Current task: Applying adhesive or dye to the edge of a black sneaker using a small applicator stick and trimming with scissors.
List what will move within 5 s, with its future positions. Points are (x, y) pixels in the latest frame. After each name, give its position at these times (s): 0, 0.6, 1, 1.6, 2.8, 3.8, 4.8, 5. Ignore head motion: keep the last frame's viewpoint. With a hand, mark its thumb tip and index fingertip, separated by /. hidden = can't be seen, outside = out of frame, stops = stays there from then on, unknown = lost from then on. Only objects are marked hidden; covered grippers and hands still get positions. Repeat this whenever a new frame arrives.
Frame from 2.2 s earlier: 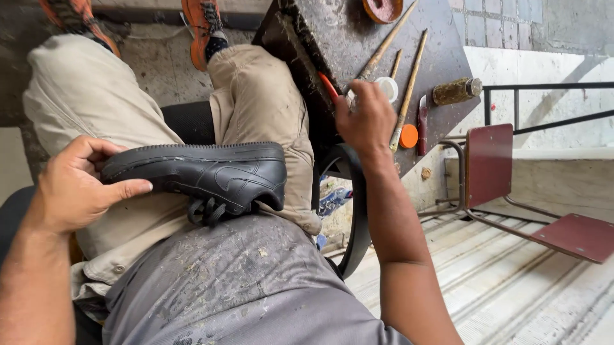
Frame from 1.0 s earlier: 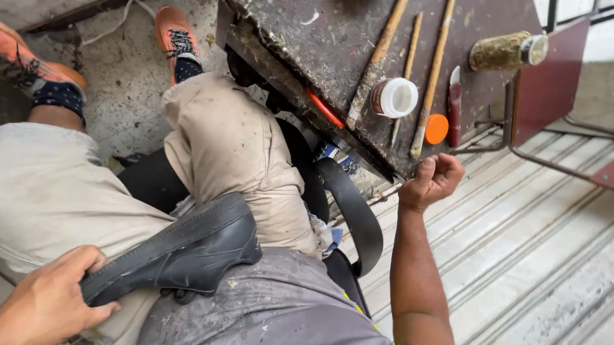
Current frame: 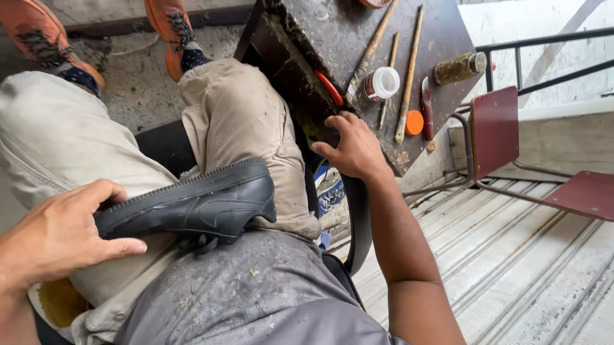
black sneaker: (192, 204) (219, 196) stops
red-handled scissors: (330, 89) (330, 89) (324, 81) (333, 91) (329, 77) (327, 75) (333, 75) (276, 79)
dark worn wooden drawer: (309, 81) (309, 81) (307, 80) (300, 82) (300, 77) (304, 90) (293, 92) (293, 92)
left hand: (138, 248)/(121, 204) (277, 30)/outside (281, 34)/(262, 15) (282, 34)/(251, 35) (285, 14)/(251, 18) (317, 52)/(287, 50) (287, 107)/(251, 52) (261, 98)/(218, 53)
right hand: (315, 145)/(327, 121) (324, 99)/(335, 81) (338, 97)/(332, 90) (338, 91)/(340, 91) (334, 83)/(337, 83) (329, 77)/(335, 83) (360, 77)/(376, 109) (328, 76)/(347, 103)

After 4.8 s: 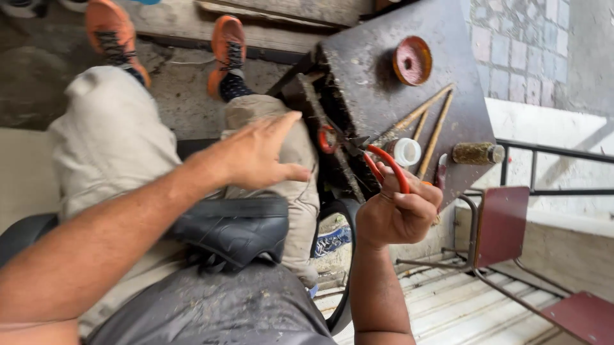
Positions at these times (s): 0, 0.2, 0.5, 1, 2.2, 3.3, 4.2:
black sneaker: (230, 228) (230, 228) (230, 228) (230, 228) (230, 228) (206, 233) (186, 242)
red-handled scissors: (363, 155) (308, 150) (184, 128) (131, 178) (197, 188) (186, 204) (169, 219)
left hand: (315, 170)/(295, 112) (295, 159)/(268, 111) (184, 138)/(148, 99) (134, 208)/(128, 141) (128, 205)/(97, 176) (120, 231)/(126, 216) (93, 206)/(98, 210)
right hand: (387, 167)/(395, 199) (360, 163)/(371, 189) (234, 154)/(251, 135) (145, 167)/(162, 122) (205, 192)/(185, 157) (222, 215)/(185, 186) (202, 216)/(178, 201)

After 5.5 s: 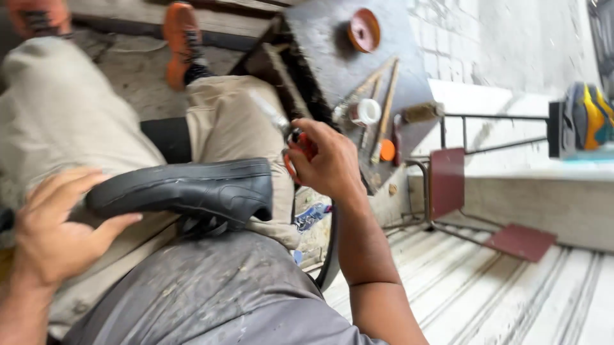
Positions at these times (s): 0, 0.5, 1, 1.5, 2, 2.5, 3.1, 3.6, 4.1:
black sneaker: (187, 192) (205, 173) (228, 189) (228, 199) (222, 195) (206, 186) (206, 166) (208, 160) (229, 155)
red-handled scissors: (286, 132) (317, 63) (326, 61) stops
left hand: (139, 211)/(109, 176) (178, 158)/(152, 118) (219, 128)/(208, 80) (225, 131)/(221, 96) (213, 128)/(209, 92) (133, 96)/(158, 95) (214, 169)/(168, 102) (227, 163)/(165, 94) (240, 149)/(189, 89)
right hand: (291, 150)/(294, 126) (315, 72)/(330, 68) (255, 97)/(224, 89) (242, 114)/(230, 117) (236, 115)/(227, 123) (225, 162)/(196, 134) (240, 150)/(221, 131) (241, 150)/(221, 145) (327, 162)/(330, 150)

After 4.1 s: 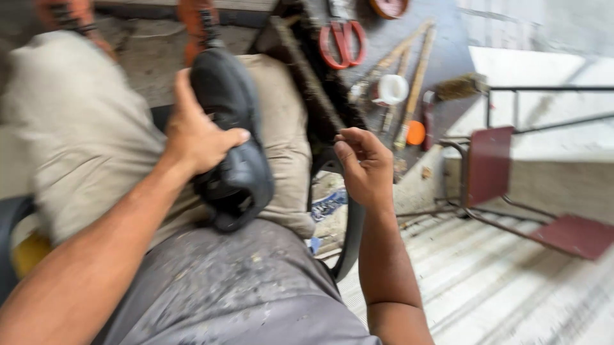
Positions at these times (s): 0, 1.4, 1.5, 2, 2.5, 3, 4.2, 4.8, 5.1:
black sneaker: (231, 139) (239, 134) (243, 129) (270, 146) (272, 147) (274, 146) (275, 142) (270, 142) (268, 142)
thin wooden applicator brush: (395, 88) (426, 128) (479, 125) (454, 111) (445, 89) (444, 103) (343, 164) stops
left hand: (244, 132)/(186, 68) (254, 132)/(196, 67) (260, 132)/(207, 62) (288, 143)/(252, 66) (290, 143)/(255, 67) (289, 140)/(256, 70) (282, 141)/(259, 71) (282, 146)/(250, 69) (282, 146)/(251, 68)
right hand: (340, 143)/(344, 130) (418, 123)/(431, 111) (425, 131)/(436, 124) (422, 103)/(420, 97) (415, 86)/(419, 82) (427, 97)/(433, 95) (310, 146)/(306, 152) (310, 142)/(317, 143) (310, 142)/(319, 145)

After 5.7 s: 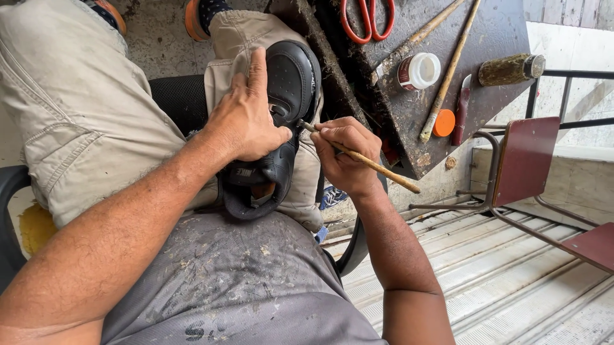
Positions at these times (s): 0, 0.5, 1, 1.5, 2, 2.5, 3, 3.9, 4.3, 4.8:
thin wooden applicator brush: (360, 157) (346, 158) (519, 121) (498, 90) (474, 114) (370, 148) (333, 163) (363, 154) (362, 147) (339, 155)
left hand: (289, 133)/(257, 46) (292, 133)/(265, 49) (309, 122)/(264, 47) (296, 120)/(260, 49) (297, 116)/(265, 52) (295, 113)/(265, 47) (298, 115)/(265, 48) (286, 113)/(259, 47) (288, 112)/(262, 45) (294, 114)/(263, 49)
right hand: (314, 132)/(324, 136) (318, 124)/(320, 130) (478, 107)/(475, 98) (464, 82)/(469, 79) (470, 96)/(471, 105) (331, 130)/(331, 133) (319, 133)/(312, 137) (329, 127)/(326, 137) (332, 123)/(327, 135) (325, 127)/(318, 135)

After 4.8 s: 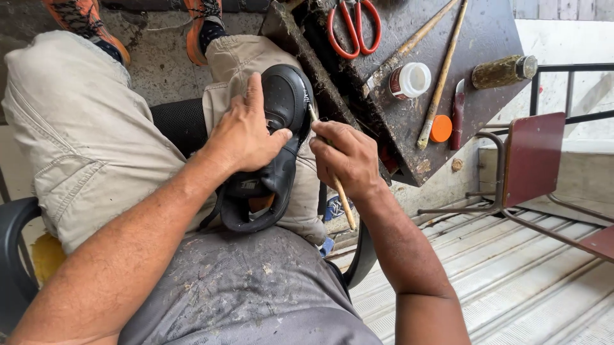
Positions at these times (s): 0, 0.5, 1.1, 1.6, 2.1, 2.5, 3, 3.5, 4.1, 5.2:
thin wooden applicator brush: (332, 168) (339, 170) (352, 153) (346, 155) (351, 151) (339, 163) (343, 163) (487, 97) (489, 96) (350, 152)
left hand: (287, 131)/(253, 71) (290, 134)/(257, 74) (279, 156)/(252, 72) (272, 153)/(252, 73) (278, 153)/(253, 71) (278, 154)/(254, 72) (278, 154)/(253, 72) (279, 167)/(251, 76) (281, 163)/(251, 79) (283, 169)/(255, 73)
right hand: (316, 142)/(310, 150) (313, 146)/(309, 156) (310, 154)/(312, 158) (310, 156)/(309, 158) (308, 151)/(312, 155) (302, 160)/(307, 167) (303, 167)/(308, 172) (446, 92)/(451, 88) (461, 87)/(474, 84) (305, 164)/(305, 164)

